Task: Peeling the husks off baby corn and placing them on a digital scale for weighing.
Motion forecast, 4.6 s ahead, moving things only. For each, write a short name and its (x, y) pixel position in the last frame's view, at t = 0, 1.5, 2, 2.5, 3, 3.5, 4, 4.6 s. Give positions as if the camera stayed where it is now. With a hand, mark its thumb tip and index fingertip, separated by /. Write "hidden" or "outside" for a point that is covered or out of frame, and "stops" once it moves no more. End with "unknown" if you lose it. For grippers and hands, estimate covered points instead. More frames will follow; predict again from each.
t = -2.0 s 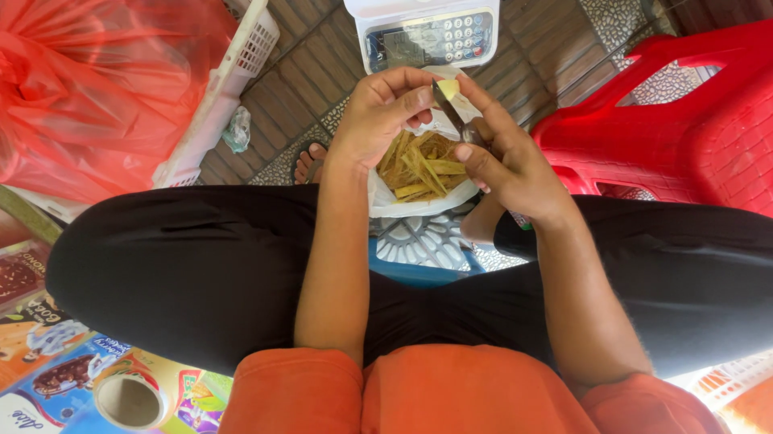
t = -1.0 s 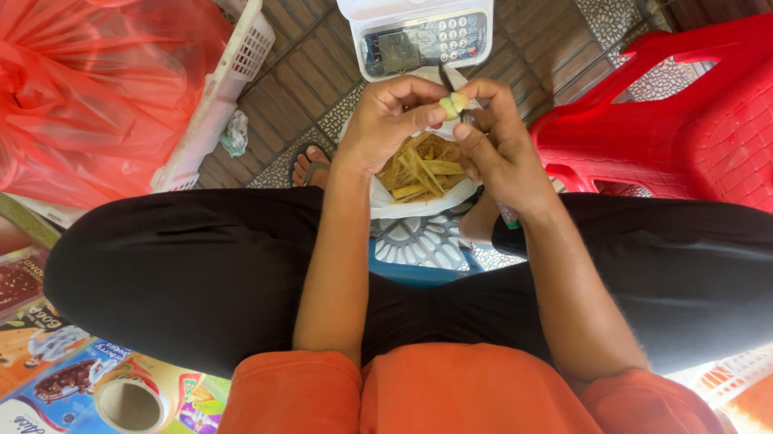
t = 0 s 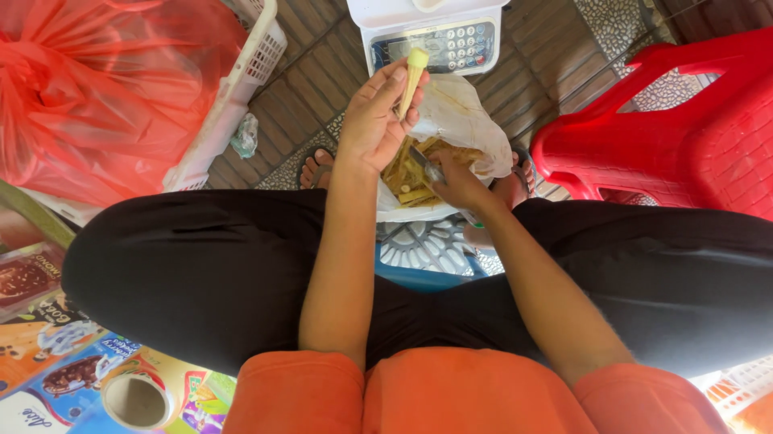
small peeled baby corn: (412, 82) outside outside outside hidden hidden hidden hidden
green-handled knife: (432, 172) (459, 184) (459, 184) (459, 184) (444, 164) (466, 220) (501, 188) (494, 161)
left hand: (401, 73)/(413, 61) (420, 93)/(415, 121) (427, 78)/(421, 94) (440, 115)/(429, 130) (397, 125)/(388, 106) (416, 145)/(407, 119) (432, 173)/(425, 153) (405, 149)/(408, 119)
right hand: (431, 185)/(431, 158) (478, 10)/outside outside outside (443, 187)/(456, 163) (449, 151)/(450, 137) (470, 137)/(460, 130) (467, 127)/(465, 130)

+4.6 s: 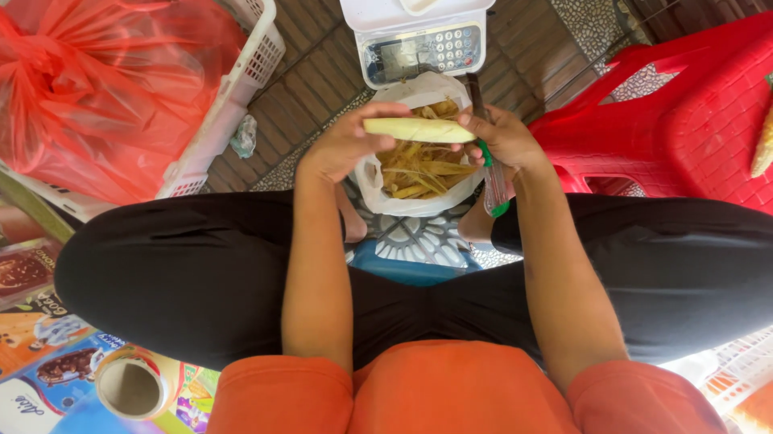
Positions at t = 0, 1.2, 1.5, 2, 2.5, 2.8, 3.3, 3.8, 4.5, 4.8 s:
large baby corn: (418, 129) (429, 108) (428, 113) (434, 115) (415, 114) (411, 107) (416, 116) (420, 120) (420, 115) (424, 113)
green-handled knife: (486, 151) (461, 138) (463, 135) (466, 133) (467, 201) (473, 183) (461, 176) (458, 179) (459, 174) (461, 172)
left hand: (399, 137)/(402, 109) (440, 124)/(439, 92) (443, 127)/(439, 94) (447, 133)/(445, 102) (420, 115)/(435, 90) (417, 121)/(417, 99) (402, 116)/(406, 131) (410, 124)/(412, 123) (420, 126)/(420, 108) (421, 122)/(423, 100)
right hand: (460, 117)/(457, 121) (451, 148)/(456, 94) (453, 140)/(457, 99) (455, 134)/(460, 108) (439, 161)/(441, 154) (461, 136)/(460, 111) (449, 136)/(443, 100) (446, 138)/(443, 108) (448, 134)/(451, 97) (452, 130)/(455, 95)

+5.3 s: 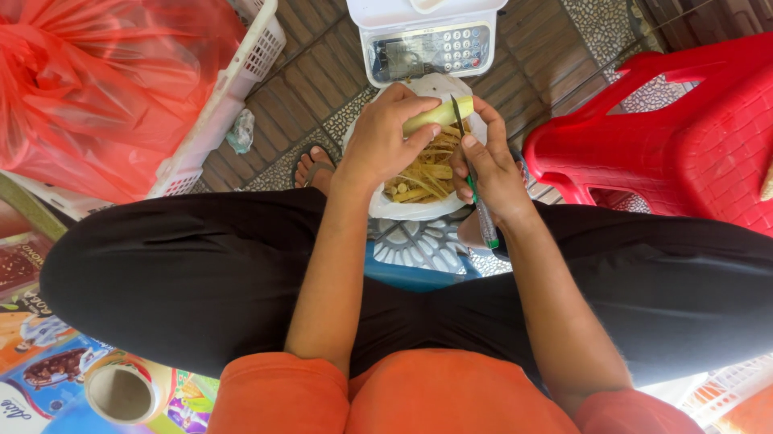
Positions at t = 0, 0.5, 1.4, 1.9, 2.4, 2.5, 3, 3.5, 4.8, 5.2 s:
large baby corn: (437, 117) (441, 117) (439, 138) (441, 135) (447, 129) (447, 127) (440, 112) (407, 94) (435, 95) (451, 107)
green-handled knife: (472, 180) (477, 182) (476, 193) (465, 198) (467, 180) (469, 172) (467, 169) (474, 171) (482, 155) (482, 155)
left hand: (437, 127)/(437, 102) (438, 132)/(442, 106) (439, 127)/(442, 111) (440, 129)/(445, 112) (444, 124)/(451, 105) (443, 120)/(450, 102) (435, 107)/(439, 84) (413, 82)/(413, 53) (434, 100)/(433, 73) (443, 107)/(448, 82)
right hand: (466, 137)/(469, 102) (470, 135)/(474, 103) (471, 149)/(465, 119) (461, 156)/(455, 120) (465, 153)/(458, 114) (467, 148)/(458, 110) (465, 144)/(461, 107) (462, 141)/(459, 110) (453, 128)/(455, 117) (473, 114)/(469, 112)

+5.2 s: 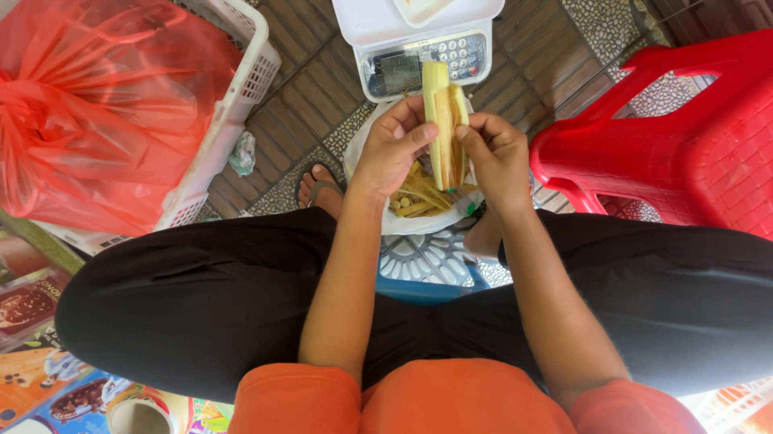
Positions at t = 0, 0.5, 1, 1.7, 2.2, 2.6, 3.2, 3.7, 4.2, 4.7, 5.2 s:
large baby corn: (440, 124) (447, 124) (443, 129) (459, 135) (488, 121) (476, 137) (484, 151) (482, 136) (499, 120) (500, 118) (488, 124)
pale green corn husk: (460, 118) (472, 127) (477, 128) (465, 196) stops
left hand: (431, 125)/(435, 100) (435, 119)/(439, 103) (434, 128)/(439, 104) (450, 131)/(451, 116) (471, 175)/(449, 158) (460, 183)/(440, 189) (421, 144)/(419, 156) (468, 204)/(468, 145) (467, 178)/(456, 188) (477, 178)/(479, 173) (463, 163)/(461, 159)
right hand: (462, 128)/(458, 126) (458, 131)/(463, 119) (455, 135)/(463, 118) (466, 130)/(468, 111) (495, 106)/(507, 102) (482, 119)/(488, 111) (488, 128)/(472, 102) (497, 116)/(483, 92) (510, 104)/(517, 74) (526, 102)/(502, 83) (509, 102)/(497, 85)

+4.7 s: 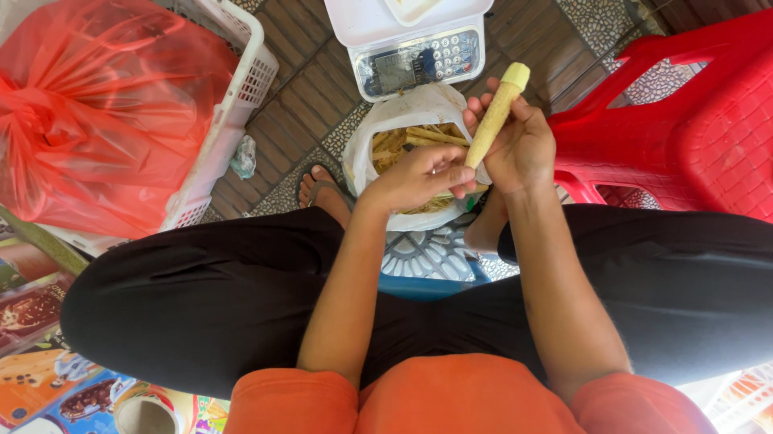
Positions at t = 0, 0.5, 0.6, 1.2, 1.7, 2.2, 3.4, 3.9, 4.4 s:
large baby corn: (495, 116) (482, 122) (485, 116) (477, 121) (460, 125) (441, 119) (427, 127) (406, 108) (417, 117)
green-handled knife: (466, 199) (466, 199) (466, 199) (466, 199) (466, 199) (466, 199) (466, 199) (466, 199) (412, 190)
left hand: (472, 177)/(475, 171) (458, 162)/(457, 158) (468, 178)/(453, 156) (449, 166)/(437, 173) (463, 152)/(450, 132) (445, 145)/(451, 107) (411, 129)/(450, 110) (391, 101)/(431, 109) (407, 112)/(438, 116)
right hand: (520, 100)/(495, 81) (502, 100)/(490, 84) (497, 102)/(496, 83) (486, 106)/(490, 89) (462, 120)/(476, 106) (475, 128)/(471, 119) (446, 184)/(444, 183) (459, 181)/(457, 173) (438, 193)/(445, 176)

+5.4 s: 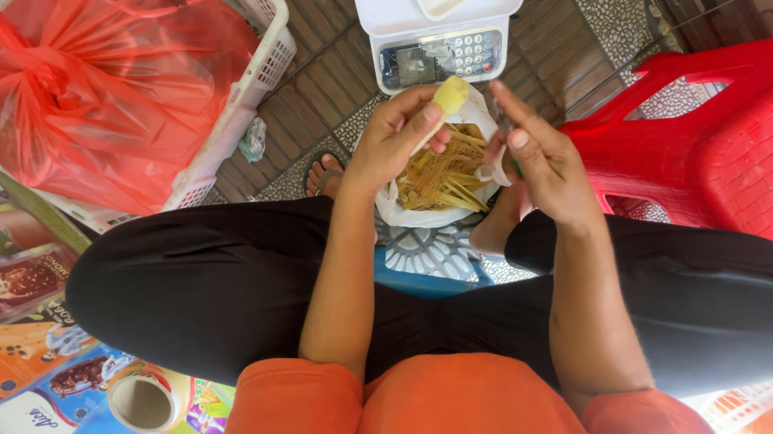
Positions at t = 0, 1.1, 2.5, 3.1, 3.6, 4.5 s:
large baby corn: (441, 108) (449, 121) (428, 140) (441, 153) (443, 144) (446, 153)
green-handled knife: (510, 151) (490, 136) hidden (456, 184) stops
left hand: (435, 107)/(454, 93) (448, 129)/(460, 104) (419, 100)/(452, 133) (440, 111)/(464, 147) (436, 107)/(461, 126) (441, 123)/(465, 146)
right hand: (504, 141)/(504, 89) (480, 151)/(482, 105) (430, 179)/(429, 169) (498, 112)/(500, 111) (478, 124)/(480, 120) (493, 118)/(492, 118)

